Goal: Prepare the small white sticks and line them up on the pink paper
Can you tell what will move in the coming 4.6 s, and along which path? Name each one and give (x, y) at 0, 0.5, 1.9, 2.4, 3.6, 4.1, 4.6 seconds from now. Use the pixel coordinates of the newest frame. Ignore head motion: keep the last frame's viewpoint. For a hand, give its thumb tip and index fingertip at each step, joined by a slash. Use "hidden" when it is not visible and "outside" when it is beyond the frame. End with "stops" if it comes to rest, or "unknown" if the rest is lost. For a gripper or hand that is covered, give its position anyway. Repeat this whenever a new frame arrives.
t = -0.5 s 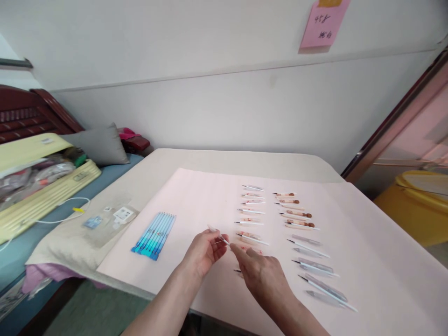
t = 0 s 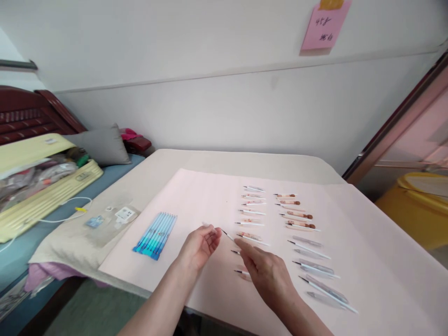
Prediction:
white pen refill with black tip: (233, 241) (235, 242) (245, 258) (245, 262) (232, 247) (230, 246) (235, 244)
translucent pink pen barrel: (210, 228) (229, 240) (247, 254) (250, 266) (229, 248) (229, 248) (235, 250)
left hand: (213, 226)/(211, 227) (230, 235)/(231, 240) (245, 254)/(249, 254) (248, 258)/(254, 260) (237, 246)/(236, 246) (236, 246)/(236, 245) (230, 238)/(228, 235)
right hand: (245, 252)/(235, 241) (243, 245)/(235, 238) (246, 244)/(248, 251) (240, 247)/(243, 252) (237, 252)/(230, 246) (233, 249)/(230, 242) (242, 251)/(238, 240)

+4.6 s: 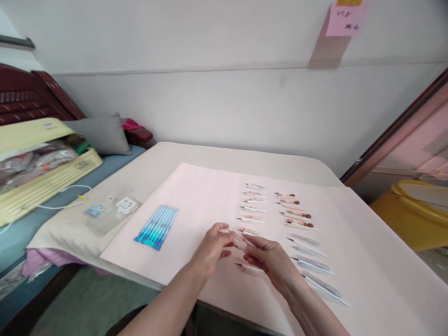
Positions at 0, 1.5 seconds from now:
white pen refill with black tip: (239, 238) (262, 272)
translucent pink pen barrel: (238, 244) (260, 279)
left hand: (234, 231)/(231, 229) (244, 282)/(250, 274)
right hand: (246, 245)/(241, 235) (282, 296)/(278, 290)

